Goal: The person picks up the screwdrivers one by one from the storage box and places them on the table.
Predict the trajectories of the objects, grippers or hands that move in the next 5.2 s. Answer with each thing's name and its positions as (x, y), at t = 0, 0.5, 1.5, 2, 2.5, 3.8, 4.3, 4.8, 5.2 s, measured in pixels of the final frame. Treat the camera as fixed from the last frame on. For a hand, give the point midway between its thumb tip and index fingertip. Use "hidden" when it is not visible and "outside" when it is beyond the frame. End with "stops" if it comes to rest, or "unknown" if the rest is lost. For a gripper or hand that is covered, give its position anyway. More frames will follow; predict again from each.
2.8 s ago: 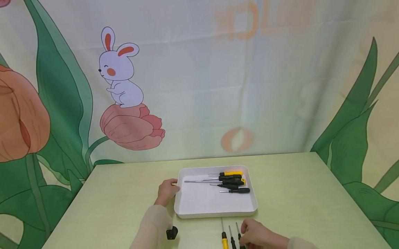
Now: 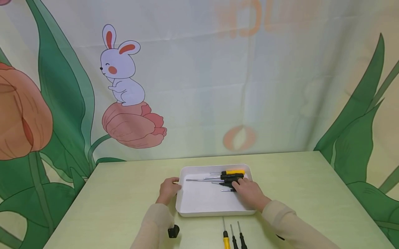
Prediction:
small black screwdriver: (234, 190) (237, 187) (243, 180) (241, 185) (240, 191) (245, 220) (248, 227) (250, 235) (251, 238)
right hand: (229, 181) (229, 180) (232, 175) (232, 177) (231, 183) (234, 206) (237, 213) (240, 222) (240, 225)

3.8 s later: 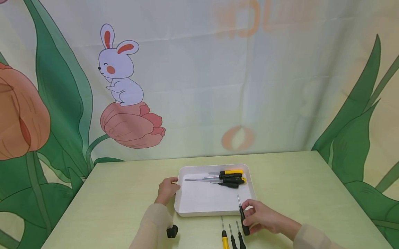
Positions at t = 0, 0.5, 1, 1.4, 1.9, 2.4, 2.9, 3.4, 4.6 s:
small black screwdriver: (243, 219) (246, 227) (248, 235) (249, 238) stops
right hand: (233, 206) (235, 213) (238, 221) (239, 225) (240, 226) (239, 227) (239, 227) (239, 228) (240, 215)

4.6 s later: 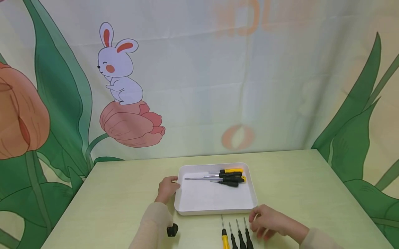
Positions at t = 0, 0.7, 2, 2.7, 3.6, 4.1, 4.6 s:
right hand: (240, 214) (230, 186) (218, 181) (218, 179) (221, 179) stops

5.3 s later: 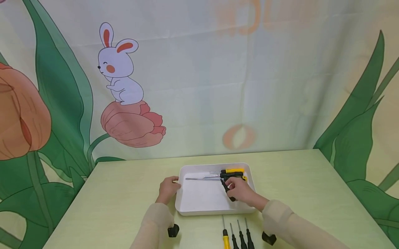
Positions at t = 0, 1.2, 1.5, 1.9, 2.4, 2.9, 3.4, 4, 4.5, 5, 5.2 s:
small black screwdriver: (226, 188) (235, 202) (239, 210) (244, 218) (249, 226) (253, 233) (256, 236) stops
right hand: (219, 183) (226, 194) (230, 201) (235, 209) (240, 218) (244, 224) (247, 228) stops

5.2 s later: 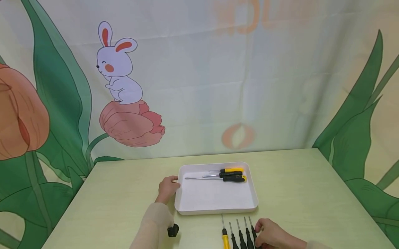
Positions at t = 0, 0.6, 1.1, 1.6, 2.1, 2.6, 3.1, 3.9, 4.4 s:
right hand: (247, 227) (248, 226) (248, 207) (241, 186) (234, 176) (227, 175) (225, 175) stops

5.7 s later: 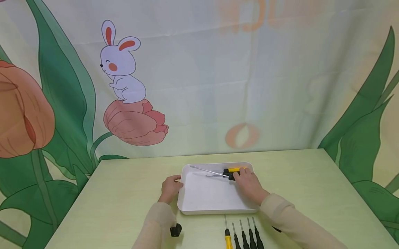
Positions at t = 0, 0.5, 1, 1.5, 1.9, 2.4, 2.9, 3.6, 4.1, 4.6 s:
long screwdriver with yellow-capped black handle: (229, 177) (231, 175) (233, 175) (238, 177) (241, 177) (248, 183) (256, 189) (263, 196) (266, 203) (267, 211)
right hand: (229, 173) (233, 173) (236, 175) (238, 179) (240, 183) (243, 190) (249, 196) (254, 204) (257, 211) (259, 218)

